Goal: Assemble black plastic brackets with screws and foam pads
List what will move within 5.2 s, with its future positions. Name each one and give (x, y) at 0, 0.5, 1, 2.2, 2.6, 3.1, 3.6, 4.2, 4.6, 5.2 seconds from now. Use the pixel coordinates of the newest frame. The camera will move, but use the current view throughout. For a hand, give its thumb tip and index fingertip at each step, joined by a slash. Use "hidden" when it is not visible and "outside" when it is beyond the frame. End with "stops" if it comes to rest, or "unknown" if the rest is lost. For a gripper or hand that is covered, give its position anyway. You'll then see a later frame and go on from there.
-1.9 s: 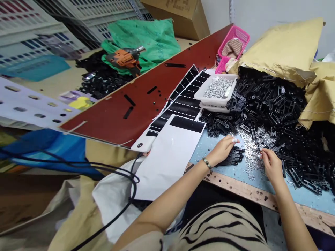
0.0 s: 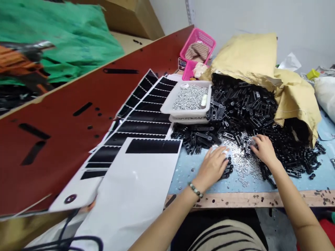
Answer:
black plastic bracket: hidden hidden hidden hidden hidden hidden hidden hidden (256, 145) (238, 158)
left hand: (228, 160)/(232, 151) (248, 151)/(252, 150) (264, 143)/(267, 140) (265, 140)/(267, 140) (258, 135)/(260, 135) (254, 130)/(256, 130) (268, 138)/(270, 138) (250, 147)/(253, 149) (253, 145)/(254, 148) (221, 164)/(223, 164)
right hand: (252, 144)/(252, 139) (273, 140)/(271, 137) (261, 172)/(268, 161) (262, 158)/(273, 155) (261, 146)/(272, 141) (245, 144)/(251, 137) (275, 142)/(273, 138) (266, 151)/(264, 146) (258, 148)/(256, 149) (257, 153)/(256, 153)

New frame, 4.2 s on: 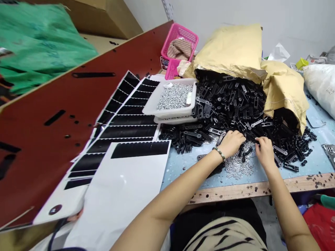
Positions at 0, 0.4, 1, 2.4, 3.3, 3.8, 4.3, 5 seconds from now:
green electric screwdriver: (329, 201) (329, 201) (329, 201) (329, 201) (329, 201) (329, 201) outside (261, 144)
row of black plastic brackets: (212, 164) (212, 164) (212, 164) (212, 164) (205, 165) (211, 164) (216, 162) (207, 170)
black plastic bracket: hidden (246, 139) (228, 154) hidden (213, 172) hidden hidden hidden
left hand: (240, 141)/(244, 143) (243, 140)/(244, 142) (210, 161)/(212, 161) (239, 141)/(239, 142) (212, 176)/(215, 177) unknown
right hand: (257, 144)/(254, 139) (249, 142)/(248, 143) (247, 147)/(247, 146) (246, 146)/(245, 145) (218, 166)/(215, 164) (274, 177)/(281, 172) (331, 186)/(332, 181) (218, 149)/(220, 145)

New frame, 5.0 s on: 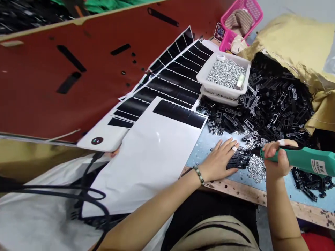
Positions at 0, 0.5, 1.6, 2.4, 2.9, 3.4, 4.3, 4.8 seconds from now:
green electric screwdriver: (305, 160) (291, 149) (305, 168) (303, 177) (304, 178) (302, 177) (295, 182) hidden
left hand: (237, 169)/(241, 146) (239, 170)/(241, 147) (239, 169)/(242, 147) (240, 169)/(242, 146) (240, 169)/(242, 148) (240, 169)/(242, 148) (240, 168)/(243, 147) (238, 176)/(236, 145)
right hand: (280, 150)/(281, 147) (258, 141)/(261, 140) (266, 161)/(266, 156) (264, 169)/(264, 163) (264, 169)/(263, 164) (258, 168)/(258, 164) (248, 175)/(245, 171) unknown

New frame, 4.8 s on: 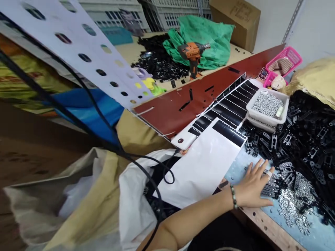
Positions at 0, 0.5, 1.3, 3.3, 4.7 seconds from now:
white backing sheet with black foam pads: (204, 162) (205, 170) (208, 186) (200, 168) (200, 168)
row of black plastic brackets: (270, 185) (267, 185) (267, 185) hidden (270, 178)
strip of black foam pads: (224, 129) (224, 129) (233, 152) (247, 192) (259, 199)
left hand: (271, 200)/(272, 166) (214, 140)/(210, 130) (229, 156)/(230, 155) (252, 191)/(260, 177) (254, 200)/(265, 194)

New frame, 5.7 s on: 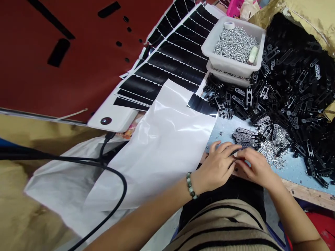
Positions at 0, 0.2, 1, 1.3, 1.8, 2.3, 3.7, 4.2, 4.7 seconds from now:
strip of black foam pads: (237, 157) (236, 158) (234, 163) (234, 163) (234, 163) hidden hidden hidden (235, 151)
left hand: (234, 161)/(241, 159) (232, 157)/(241, 149) (236, 161)/(243, 151) (236, 161)/(242, 151) (236, 160)/(242, 151) (236, 156)/(243, 149) (234, 153)/(241, 147) (236, 153)/(243, 144) (228, 152)/(244, 138)
right hand: (241, 162)/(237, 157) (252, 148)/(249, 148) (251, 144)/(251, 146) (250, 144)/(250, 146) (251, 145)/(249, 146) (250, 146)/(253, 141) (250, 139)/(250, 142) (249, 141)/(252, 141) (242, 151)/(236, 151)

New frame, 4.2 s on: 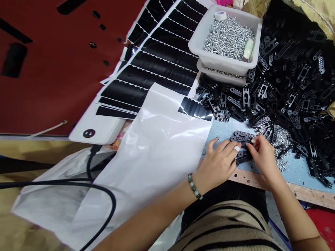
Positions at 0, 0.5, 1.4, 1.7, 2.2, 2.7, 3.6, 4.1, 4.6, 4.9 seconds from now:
row of black plastic brackets: (243, 146) (242, 147) (242, 147) (242, 148) (242, 146) (244, 148) (244, 148) (246, 149) (246, 154) (238, 154)
strip of black foam pads: hidden (233, 158) (226, 162) (228, 161) (242, 158) hidden hidden hidden hidden hidden
left hand: (235, 158)/(242, 148) (227, 158)/(243, 143) (228, 155)/(238, 145) (230, 155)/(239, 144) (236, 152)/(236, 134) (238, 151)/(241, 138) (237, 146)/(244, 136) (246, 160)/(246, 135) (241, 169)/(241, 137) (235, 164)/(239, 140)
right hand: (249, 144)/(252, 143) (241, 158)/(235, 158) (246, 139)/(245, 142) (246, 140)/(247, 139) (247, 147)/(244, 147) (251, 132)/(249, 134) (251, 133)/(250, 135) (262, 169)/(257, 166) (259, 171)/(261, 149) (236, 165)/(237, 147)

